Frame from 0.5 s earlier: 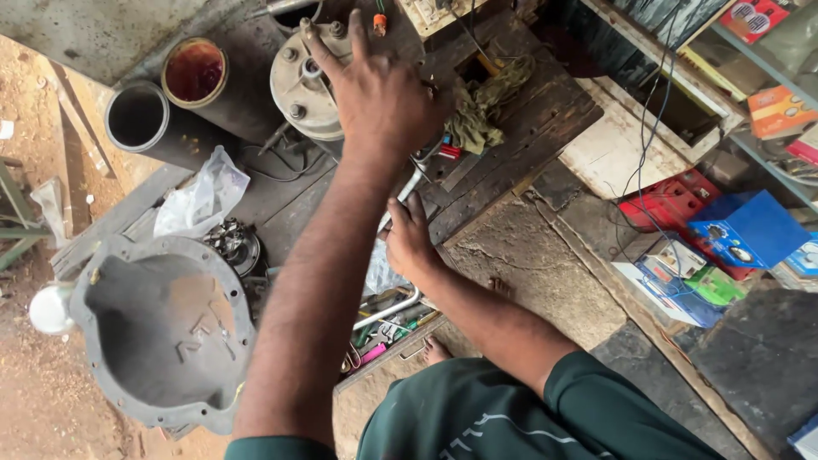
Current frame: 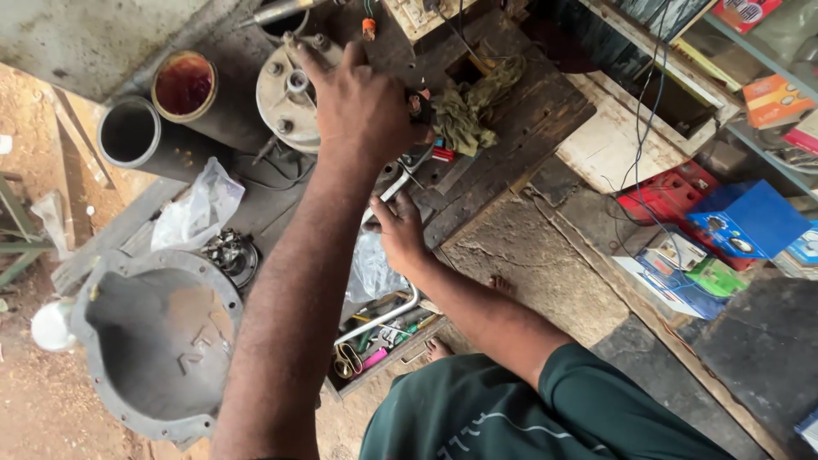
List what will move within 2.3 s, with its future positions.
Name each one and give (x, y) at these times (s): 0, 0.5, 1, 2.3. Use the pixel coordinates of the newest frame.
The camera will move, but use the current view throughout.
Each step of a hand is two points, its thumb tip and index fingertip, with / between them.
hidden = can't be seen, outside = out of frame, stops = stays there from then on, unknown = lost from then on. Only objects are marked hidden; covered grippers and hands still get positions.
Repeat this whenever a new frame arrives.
silver metal vise handle bar: (387, 195) (470, 217) (421, 223) (380, 204)
right hand: (374, 198)/(374, 193) (442, 201)/(435, 205) (410, 194)/(404, 193) (390, 185)/(395, 184)

